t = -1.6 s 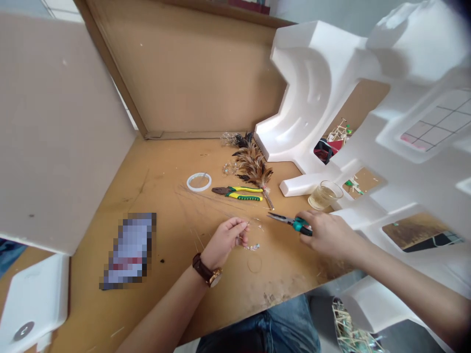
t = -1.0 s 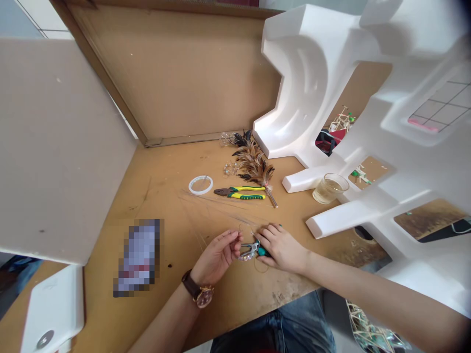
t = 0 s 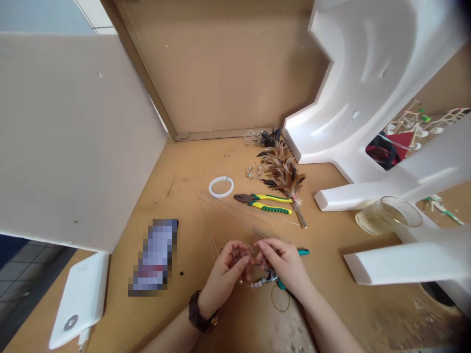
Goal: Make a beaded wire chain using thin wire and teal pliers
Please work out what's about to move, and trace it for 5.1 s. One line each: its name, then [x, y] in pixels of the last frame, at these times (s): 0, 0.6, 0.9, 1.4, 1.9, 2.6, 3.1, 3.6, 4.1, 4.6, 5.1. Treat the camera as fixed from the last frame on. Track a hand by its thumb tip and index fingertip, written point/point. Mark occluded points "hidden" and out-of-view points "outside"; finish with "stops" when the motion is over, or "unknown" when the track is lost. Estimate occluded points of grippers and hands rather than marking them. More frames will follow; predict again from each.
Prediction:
beaded wire chain: [254, 275] [247, 271] [245, 270] [247, 278] [245, 279] [247, 321] [250, 320] [250, 318] [249, 325] [253, 342] [252, 337]
left hand: [250, 257]/[248, 254] [244, 250]/[242, 254] [244, 251]/[244, 253] [247, 257]/[245, 261] [245, 257]/[240, 265] [259, 303]/[250, 302] [263, 300]/[255, 299] [263, 299]/[255, 296] [265, 307]/[257, 302] [267, 333]/[261, 327] [268, 318]/[259, 314]
right hand: [259, 244]/[255, 250] [249, 258]/[246, 252] [251, 249]/[248, 262] [251, 251]/[250, 273] [248, 262]/[250, 276] [266, 243]/[262, 242] [268, 245]/[263, 238] [272, 246]/[266, 244] [278, 236]/[271, 233] [271, 239]/[269, 243] [265, 251]/[262, 253]

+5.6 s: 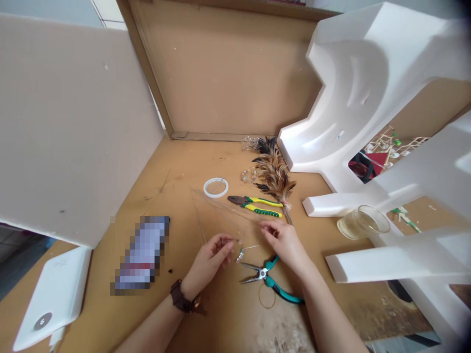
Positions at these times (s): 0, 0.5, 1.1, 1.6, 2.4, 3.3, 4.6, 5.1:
teal needle-nose pliers: [267, 275] [267, 275] [267, 275] [267, 275] [267, 275] [267, 275] [268, 269] [281, 262]
left hand: [232, 242]/[232, 239] [236, 257]/[240, 256] [235, 254]/[238, 259] [237, 254]/[236, 261] [238, 251]/[237, 256] [238, 253]/[235, 256] [238, 260]/[236, 262] [238, 263]/[235, 265]
right hand: [265, 230]/[258, 228] [249, 254]/[246, 259] [243, 254]/[242, 258] [242, 256]/[242, 260] [245, 259]/[243, 258] [238, 258]/[241, 257] [279, 280]/[275, 266] [287, 263]/[282, 246]

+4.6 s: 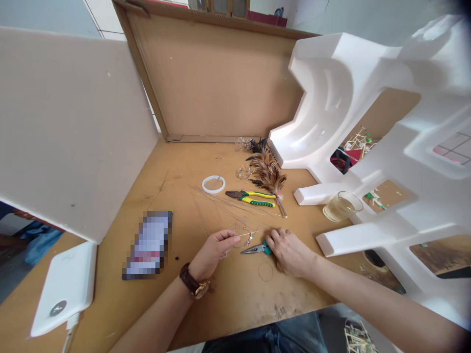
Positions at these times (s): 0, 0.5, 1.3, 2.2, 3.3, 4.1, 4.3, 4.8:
teal needle-nose pliers: [266, 248] [276, 237] [272, 236] [274, 237] [272, 241] [265, 242] stops
left hand: [241, 237]/[238, 242] [241, 240]/[238, 243] [240, 241]/[237, 245] [242, 242]/[240, 247] [240, 237]/[233, 247] stops
right hand: [276, 256]/[272, 246] [282, 238]/[277, 225] [282, 229]/[274, 223] [285, 235]/[277, 230] [286, 232]/[273, 225] [279, 234]/[266, 229] [278, 234]/[266, 229] [280, 245]/[272, 239]

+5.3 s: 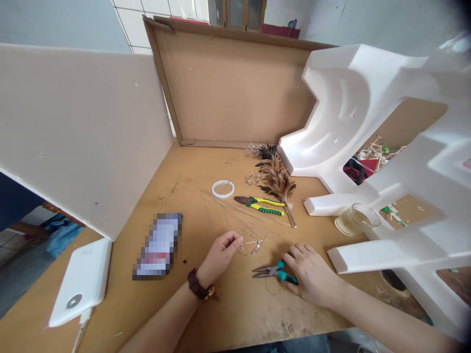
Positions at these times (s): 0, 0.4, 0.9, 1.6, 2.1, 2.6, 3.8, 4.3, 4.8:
beaded wire chain: [255, 246] [256, 244] [258, 247] [256, 247] [262, 247] [249, 252] [249, 260] [243, 253] [240, 247]
left hand: [243, 239]/[238, 249] [248, 242]/[244, 251] [261, 270]/[257, 279] [245, 240]/[246, 233] [259, 236]/[257, 237] [246, 226]/[247, 232] [251, 239]/[253, 242] [241, 230]/[242, 234] [236, 225]/[237, 229]
right hand: [285, 278]/[288, 268] [283, 281]/[278, 256] [276, 262]/[267, 260] [273, 244]/[273, 244] [280, 238]/[280, 239] [265, 218]/[264, 220] [257, 236]/[256, 242] [263, 221]/[256, 221] [245, 251]/[244, 249]

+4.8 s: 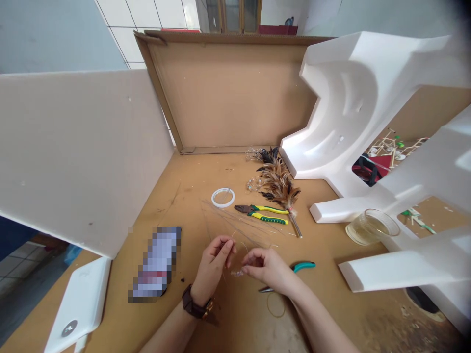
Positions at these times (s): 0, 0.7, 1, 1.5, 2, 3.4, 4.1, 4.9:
beaded wire chain: [238, 267] [242, 272] [241, 273] [250, 274] [247, 267] [246, 275] [247, 283] [244, 266]
left hand: [233, 242]/[234, 245] [239, 247]/[240, 253] [241, 249]/[242, 254] [245, 254]/[247, 253] [242, 249]/[248, 248] [240, 251]/[249, 250] [246, 257]/[253, 259] [235, 244]/[240, 241]
right hand: [243, 270]/[242, 268] [251, 255]/[246, 237] [250, 255]/[247, 253] [249, 254]/[248, 254] [249, 253]/[247, 246] [253, 255]/[250, 264] [256, 254]/[251, 257] [248, 260]/[251, 266]

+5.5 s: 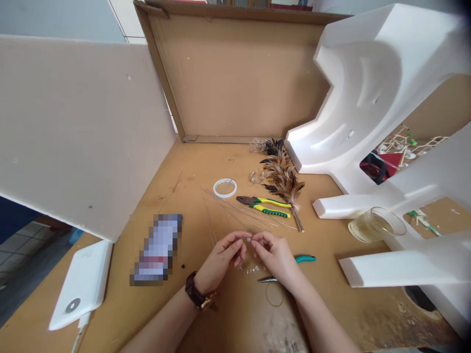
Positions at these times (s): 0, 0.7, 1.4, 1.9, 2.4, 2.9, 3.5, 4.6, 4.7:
teal needle-nose pliers: [283, 276] [283, 276] [283, 276] [283, 276] [283, 276] [283, 276] [286, 278] [299, 281] [298, 281]
beaded wire chain: [250, 262] [251, 264] [250, 270] [249, 281] [251, 283] [251, 283] [251, 285] [250, 289] [249, 289]
left hand: [244, 240]/[251, 238] [248, 244]/[252, 246] [247, 246]/[254, 244] [248, 252]/[257, 254] [247, 258]/[260, 249] [244, 257]/[259, 250] [243, 258]/[257, 250] stops
right hand: [253, 242]/[251, 246] [257, 246]/[257, 250] [256, 243]/[258, 246] [257, 246]/[258, 250] [261, 244]/[259, 242] [263, 247]/[261, 243] [302, 312]/[285, 264] [315, 306]/[301, 288] [313, 306]/[299, 288]

